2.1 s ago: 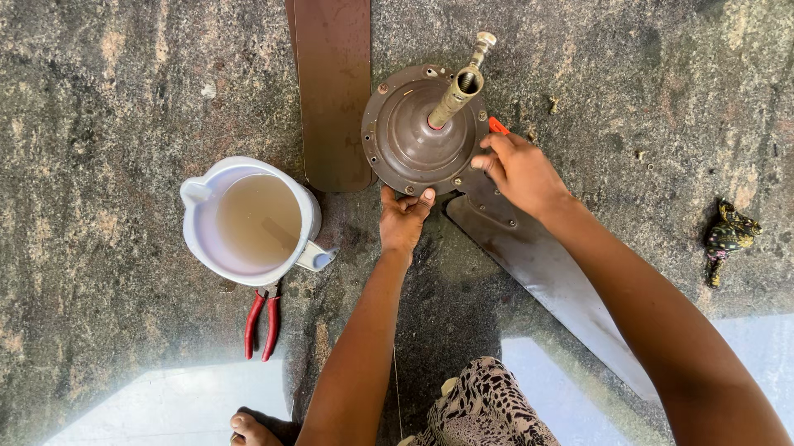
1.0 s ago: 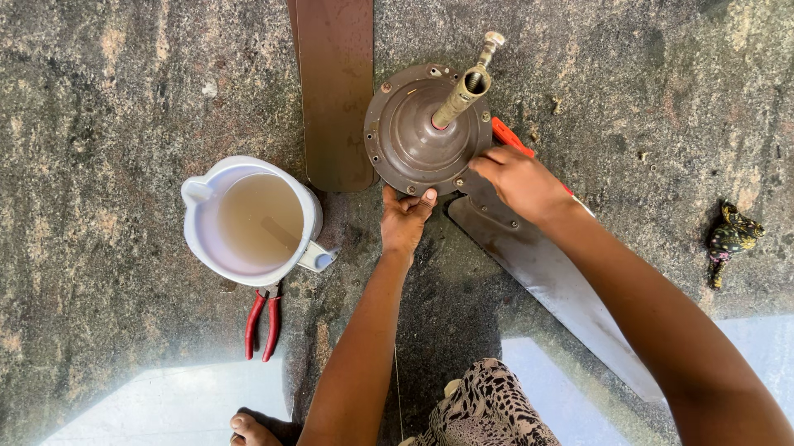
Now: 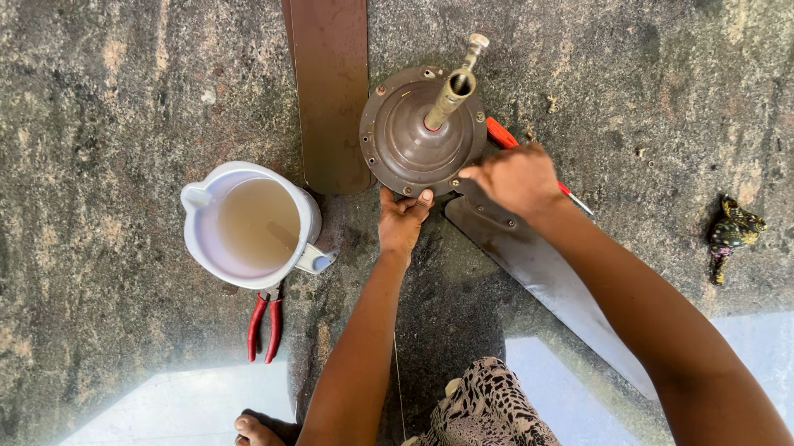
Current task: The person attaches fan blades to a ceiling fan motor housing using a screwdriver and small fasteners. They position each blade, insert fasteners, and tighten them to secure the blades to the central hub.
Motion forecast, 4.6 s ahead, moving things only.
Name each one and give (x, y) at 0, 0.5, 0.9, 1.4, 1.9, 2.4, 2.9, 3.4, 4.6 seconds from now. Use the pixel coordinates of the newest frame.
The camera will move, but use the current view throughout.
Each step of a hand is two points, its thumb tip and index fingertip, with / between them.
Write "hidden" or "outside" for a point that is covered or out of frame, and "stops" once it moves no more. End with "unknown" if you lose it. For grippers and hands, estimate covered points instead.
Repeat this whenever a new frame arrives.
red screwdriver: (510, 142) (510, 142) (510, 142) (510, 142) (524, 145) (544, 139) (638, 99) (543, 177) (449, 203)
left hand: (431, 193)/(402, 180) (431, 192)/(403, 181) (431, 193)/(401, 180) (432, 191)/(403, 180) (433, 191)/(405, 180) (409, 161)/(349, 135) (442, 176)/(361, 127) (450, 179)/(386, 127) (451, 177)/(388, 125)
right hand: (475, 181)/(506, 185) (468, 169)/(481, 171) (480, 173)/(468, 161) (476, 169)/(482, 167) (519, 149)/(529, 143) (536, 157)/(530, 135) (623, 114)/(695, 44) (598, 169)/(673, 135) (538, 196)/(556, 188)

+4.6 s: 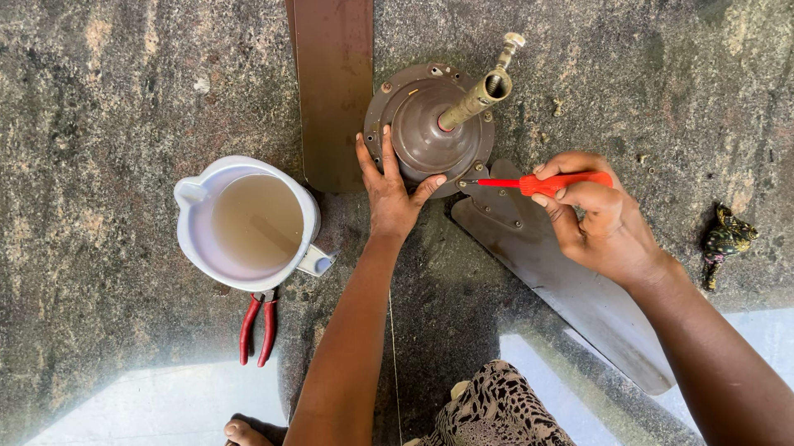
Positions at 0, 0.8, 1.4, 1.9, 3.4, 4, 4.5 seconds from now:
brown fan motor housing with shaft: (429, 130) (428, 128) (426, 126) (423, 125) (431, 112) (433, 104) (433, 105)
red screwdriver: (533, 185) (512, 189) (489, 177) (496, 186) (489, 175) (531, 171) (525, 177)
left hand: (445, 180)/(384, 125) (446, 180)/(384, 124) (444, 177)/(382, 122) (443, 174)/(378, 117) (481, 100)/(481, 89) stops
right hand: (540, 199)/(564, 190) (531, 206)/(532, 207) (486, 192)/(506, 174) (501, 199)/(537, 177) (528, 192)/(535, 183) (585, 196)/(568, 168) (579, 195)/(556, 168)

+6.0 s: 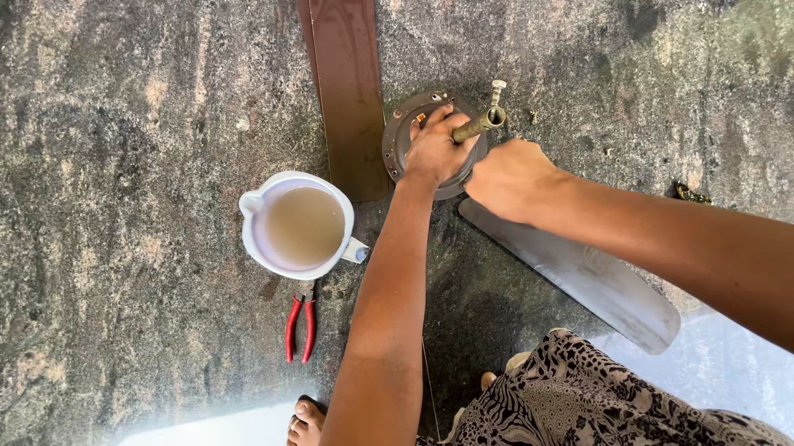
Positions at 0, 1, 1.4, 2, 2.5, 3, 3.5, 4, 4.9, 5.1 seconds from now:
red screwdriver: hidden (514, 185) (509, 185) (524, 192) (537, 197) (534, 183) (533, 185) (530, 185) (525, 178) (515, 182)
right hand: (494, 195)/(500, 195) (553, 198)/(542, 186) (515, 194)/(530, 192) (490, 192)/(498, 187) (537, 193)/(539, 201) (546, 191)/(552, 193) (543, 189)/(556, 198) (546, 191)/(551, 197) (537, 177)/(556, 188) (550, 196)/(540, 179)

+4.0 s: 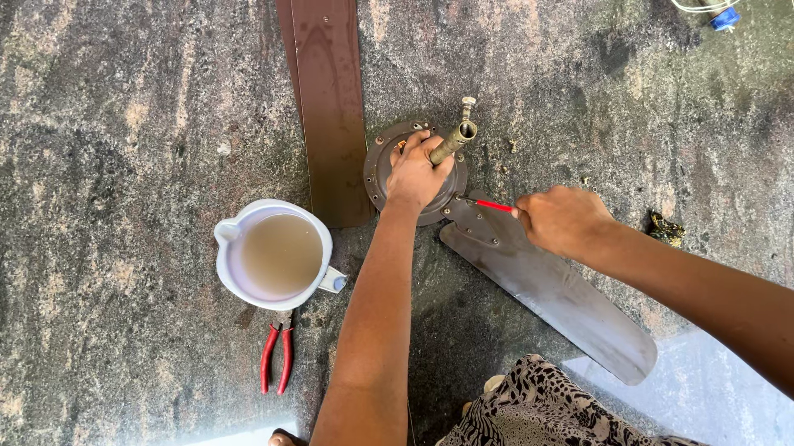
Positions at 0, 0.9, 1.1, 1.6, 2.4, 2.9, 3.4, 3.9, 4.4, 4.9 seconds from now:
red screwdriver: (509, 208) (504, 201) (494, 204) (489, 197) (522, 211) (506, 209) (469, 204) (472, 199) (492, 198) (512, 231)
right hand: (523, 215)/(529, 220) (515, 201)/(534, 211) (528, 219)/(519, 202) (524, 209)/(522, 199) (534, 220)/(547, 222) (526, 218)/(531, 215) (507, 217)/(512, 220) (504, 197)/(502, 193) (505, 198)/(521, 208) (524, 246)/(524, 237)

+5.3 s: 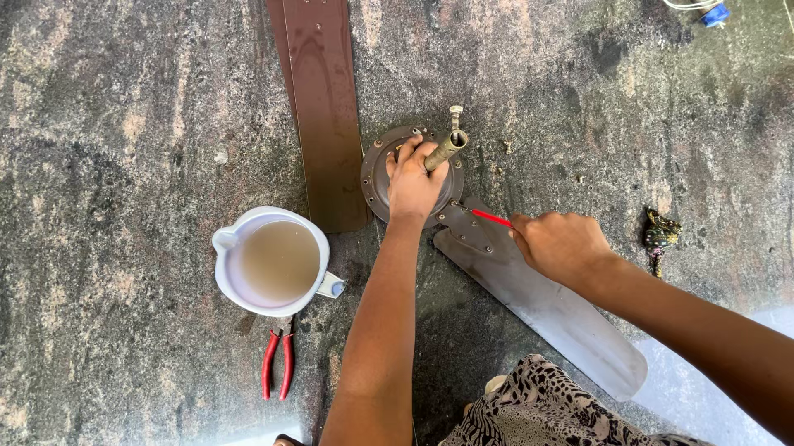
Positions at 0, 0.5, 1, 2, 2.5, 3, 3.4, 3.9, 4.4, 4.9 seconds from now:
red screwdriver: (507, 223) (498, 210) (477, 197) (477, 203) (476, 200) (475, 200) (476, 201) (473, 200) (491, 224) (506, 244)
left hand: (445, 162)/(439, 150) (446, 161)/(441, 153) (444, 162)/(438, 154) (443, 165)/(436, 156) (443, 165)/(437, 156) (442, 165)/(437, 157) (442, 167)/(436, 156) (439, 166)/(433, 156) (441, 167)/(435, 157) (431, 159)/(419, 144)
right hand: (515, 233)/(523, 228) (514, 219)/(528, 224) (498, 203)/(510, 200) (503, 213)/(517, 210) (498, 207)/(510, 203) (498, 207)/(510, 205) (501, 208)/(513, 207) (497, 209)/(508, 206) (477, 209)/(481, 207) (518, 239)/(514, 253)

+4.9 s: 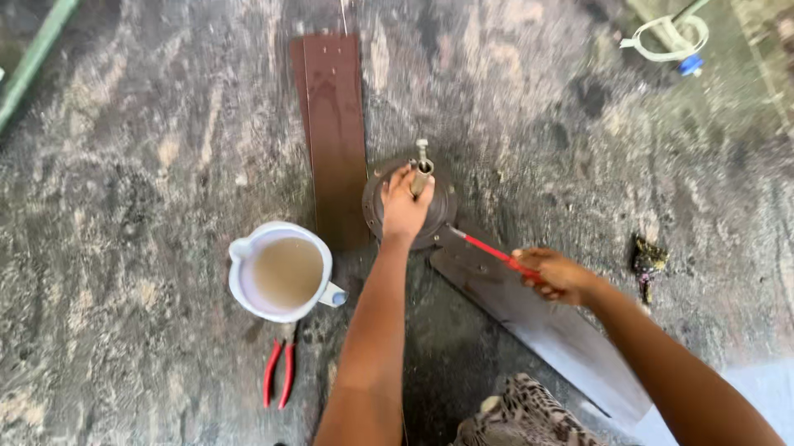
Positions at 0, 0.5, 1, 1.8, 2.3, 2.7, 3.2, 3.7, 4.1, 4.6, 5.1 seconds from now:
brown fan motor housing with shaft: (409, 202) (420, 203) (418, 216) (422, 208) (411, 209) (415, 208) (418, 206) stops
brown fan blade: (540, 320) (563, 310) (575, 262) (609, 246) (590, 239) (570, 134) (477, 87) stops
brown fan blade: (336, 139) (336, 139) (336, 139) (336, 139) (336, 139) (336, 139) (336, 139) (339, 148) (335, 143) (348, 124) (340, 112)
red screwdriver: (506, 259) (544, 248) (577, 203) (743, 263) (536, 244) (540, 170) (461, 200) (469, 209) (482, 205) (496, 197) (565, 190)
small metal screw: (456, 221) (462, 220) (463, 219) (468, 205) (456, 206) (451, 180) hidden hidden hidden hidden hidden
left hand: (431, 183)/(421, 170) (437, 171)/(411, 170) (445, 215)/(389, 202) (415, 147)/(411, 178) (416, 156)/(396, 178) (410, 216)/(364, 170) (431, 227)/(371, 213) (371, 224)/(355, 211) (362, 245)/(307, 213) (358, 206)/(337, 203) (376, 220)/(358, 215)
right hand: (517, 254)/(515, 268) (545, 278)/(557, 263) (575, 231)/(590, 221) (711, 264)/(731, 272) (525, 271)/(533, 269) (523, 188)/(534, 181) (462, 231)/(468, 221) (464, 232)/(470, 223) (485, 236)/(496, 212) (505, 237)/(494, 220) (508, 206)/(503, 199)

